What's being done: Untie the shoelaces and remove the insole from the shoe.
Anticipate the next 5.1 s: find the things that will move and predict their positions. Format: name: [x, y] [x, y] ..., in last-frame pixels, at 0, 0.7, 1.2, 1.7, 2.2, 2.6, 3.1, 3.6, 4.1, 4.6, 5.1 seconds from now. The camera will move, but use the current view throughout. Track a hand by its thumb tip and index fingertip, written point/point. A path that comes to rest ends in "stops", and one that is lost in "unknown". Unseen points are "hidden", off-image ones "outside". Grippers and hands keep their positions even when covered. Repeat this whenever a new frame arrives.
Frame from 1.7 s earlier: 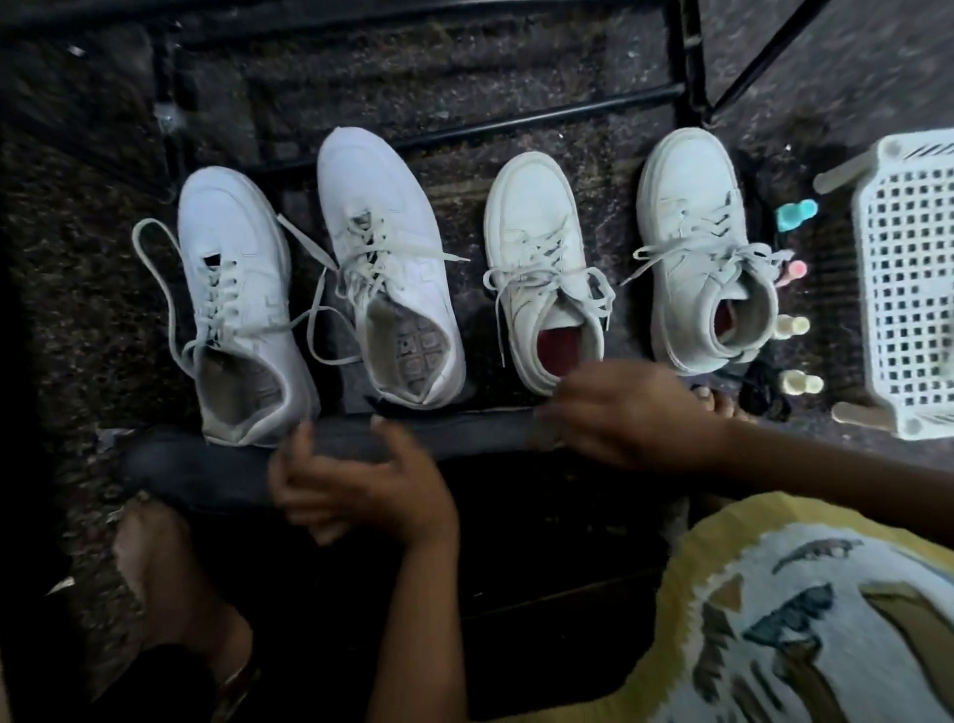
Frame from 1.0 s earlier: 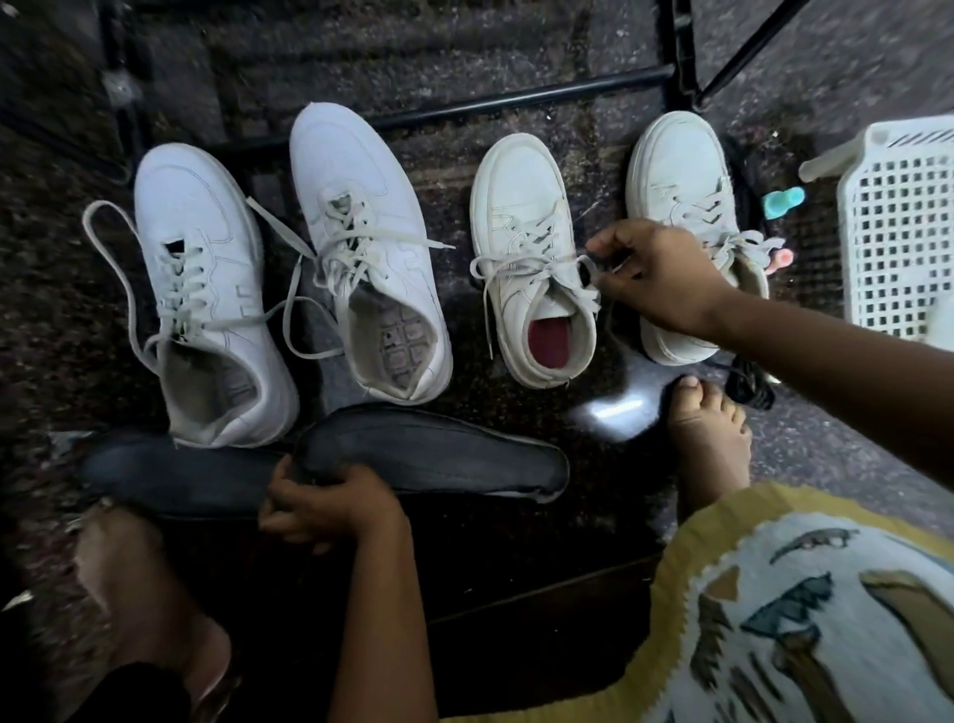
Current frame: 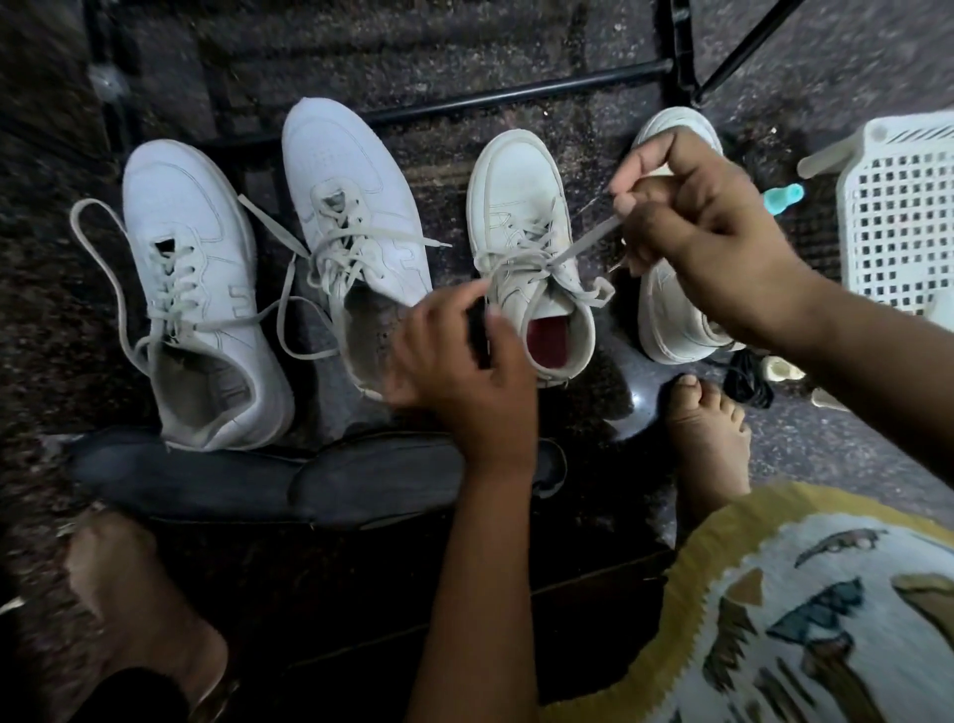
off-white high-top sneaker: [528, 253] [524, 239] [521, 240] [527, 247] [526, 245] [528, 255] [527, 261] [523, 246] [533, 249] [542, 241] [544, 241]
left hand: [484, 311]/[471, 290] [608, 346]/[588, 306] [545, 337]/[555, 298] [548, 324]/[537, 243] [525, 277]/[503, 223] [524, 272]/[510, 234] [412, 179]/[384, 146] [529, 340]/[518, 293] [531, 348]/[519, 292] [541, 327]/[524, 285] [529, 334]/[521, 288]
right hand: [616, 198]/[622, 188] [676, 409]/[694, 379] [560, 315]/[554, 257] [591, 140]/[601, 153] [551, 299]/[554, 279] [591, 185]/[565, 194] [681, 404]/[697, 379] [557, 328]/[568, 338] [568, 291]/[584, 292] [558, 314]/[575, 313] [556, 346]/[549, 344]

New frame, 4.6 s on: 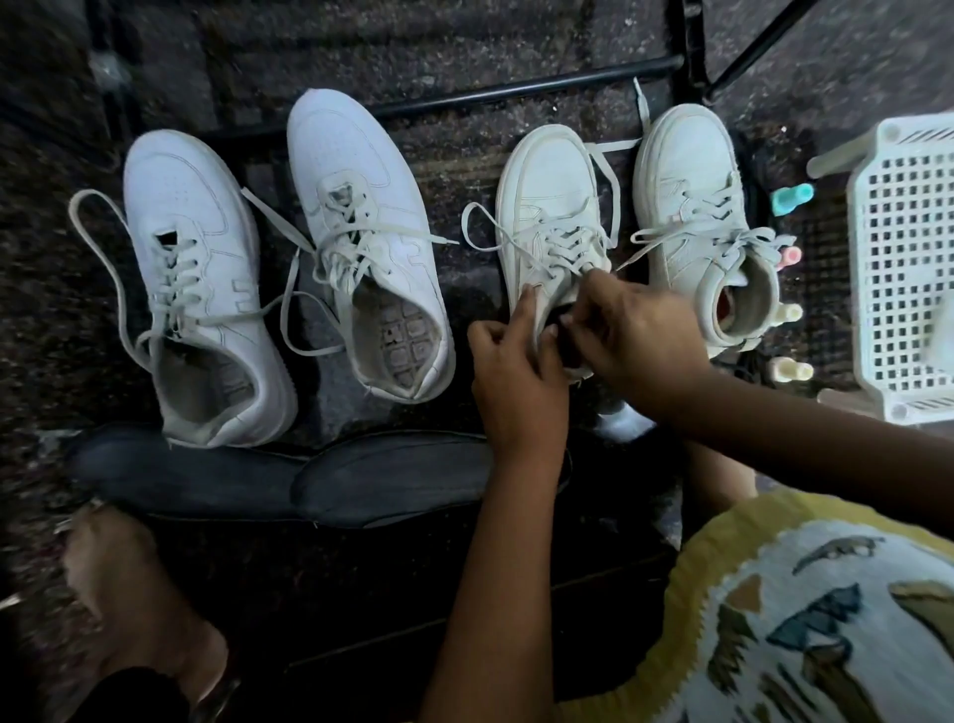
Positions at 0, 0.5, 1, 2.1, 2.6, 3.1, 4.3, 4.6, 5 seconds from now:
pink insole: [562, 343] [562, 343] [562, 343] [562, 343] [562, 343] hidden hidden [562, 338] [581, 314]
left hand: [550, 326]/[533, 283] [537, 333]/[529, 285] [533, 332]/[526, 284] [535, 339]/[525, 294] [533, 335]/[519, 286] [542, 332]/[523, 286] [531, 330]/[525, 283] [541, 332]/[524, 285] [542, 328]/[526, 279]
right hand: [568, 313]/[586, 311] [564, 345]/[557, 343] [554, 348]/[558, 343] [577, 339]/[576, 341] [573, 326]/[559, 325] [575, 325]/[562, 304] [564, 308]/[585, 325] [553, 324]/[580, 326] [556, 313]/[594, 312]

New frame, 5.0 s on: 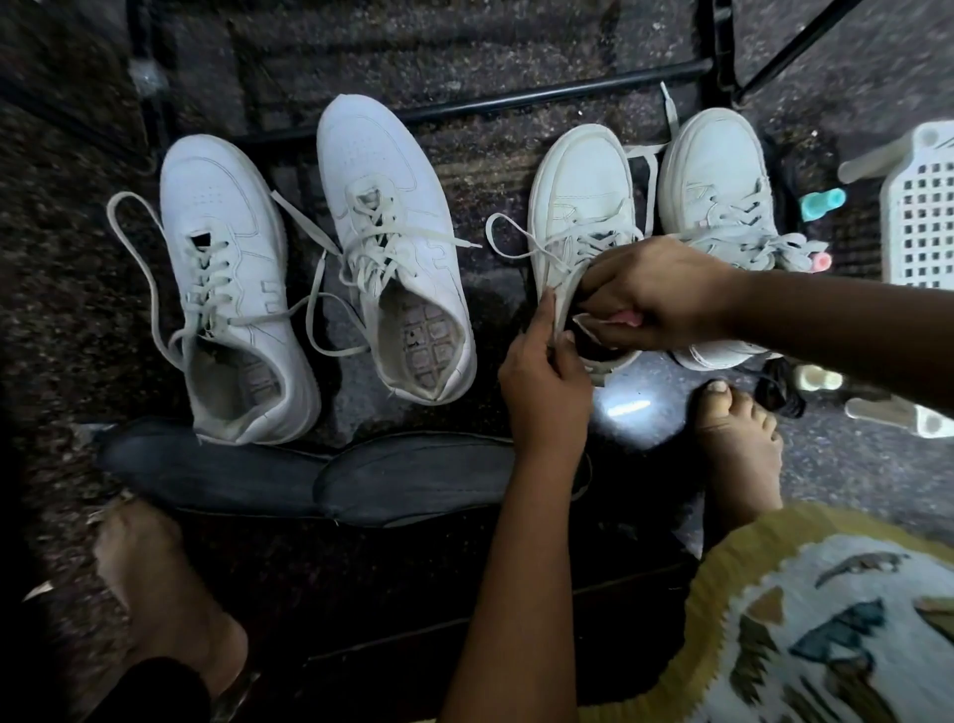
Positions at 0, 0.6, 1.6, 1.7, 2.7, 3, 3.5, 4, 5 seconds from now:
off-white high-top sneaker: [583, 231] [563, 231] [565, 238] [564, 238] [575, 241] stops
off-white high-top sneaker: [723, 216] [723, 216] [723, 216] [723, 216] [723, 216] [723, 216] [723, 216] [723, 216] [770, 229]
pink insole: [614, 321] [588, 341] [628, 342] [622, 348] [568, 406] [550, 438] [572, 424] [583, 417] [742, 387]
left hand: [565, 332]/[549, 283] [557, 328]/[545, 299] [556, 338]/[537, 291] [553, 345]/[535, 297] [534, 387]/[531, 361] [526, 436]/[517, 410] [497, 443]/[480, 436] [486, 439]/[435, 441] [720, 234]/[729, 211]
right hand: [580, 317]/[618, 317] [544, 406]/[539, 277] [681, 407]/[635, 393] unknown

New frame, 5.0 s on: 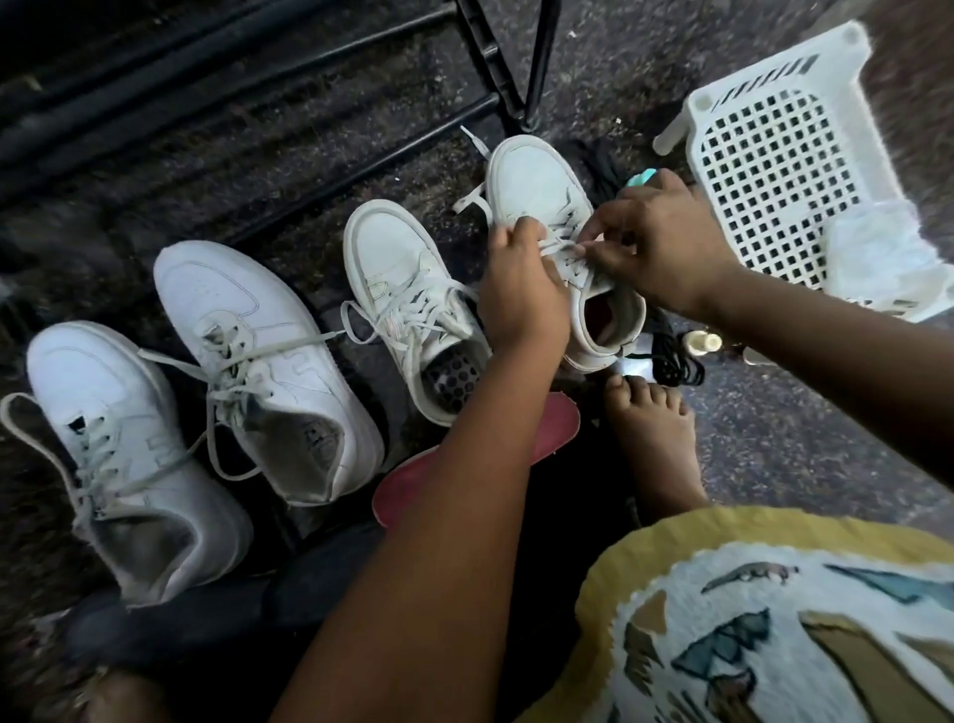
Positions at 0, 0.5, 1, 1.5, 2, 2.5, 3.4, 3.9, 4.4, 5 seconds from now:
left hand: [541, 256]/[544, 231] [554, 163]/[549, 177] outside [550, 259]/[542, 227] [571, 232]/[566, 239] [545, 139]/[552, 147] [581, 251]/[570, 251] [603, 239]/[593, 250] [597, 112]/[595, 121] [598, 288]/[557, 260]
right hand: [572, 243]/[582, 240] [598, 219]/[580, 204] [584, 250]/[582, 248] [588, 224]/[580, 212] [599, 246]/[602, 247] [608, 177]/[593, 214] [632, 394]/[635, 367] [594, 266]/[593, 234] [653, 297]/[652, 291] [622, 417]/[625, 383]

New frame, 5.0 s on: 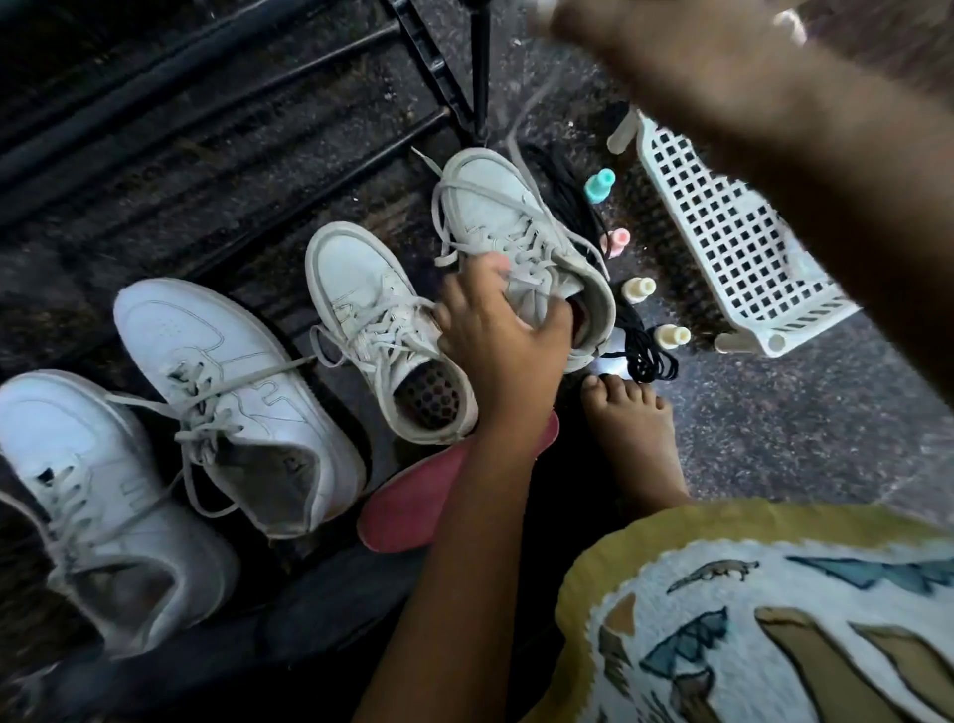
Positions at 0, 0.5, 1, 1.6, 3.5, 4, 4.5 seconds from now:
off-white high-top sneaker: [525, 250] [514, 240] [522, 250] [513, 220] [509, 225] [507, 227] [520, 238]
pink insole: [577, 316] [577, 316] [577, 316] hidden [562, 305] [541, 390] [518, 485]
left hand: [557, 295]/[515, 270] [557, 323]/[532, 290] [525, 323]/[511, 301] [549, 294]/[543, 220] [532, 266]/[537, 266] [545, 264]/[536, 271] [554, 274]/[542, 267]
right hand: [601, 416]/[601, 382] [570, 295]/[579, 265] [586, 270]/[604, 253] [569, 273]/[590, 257] [599, 289]/[576, 283] unknown

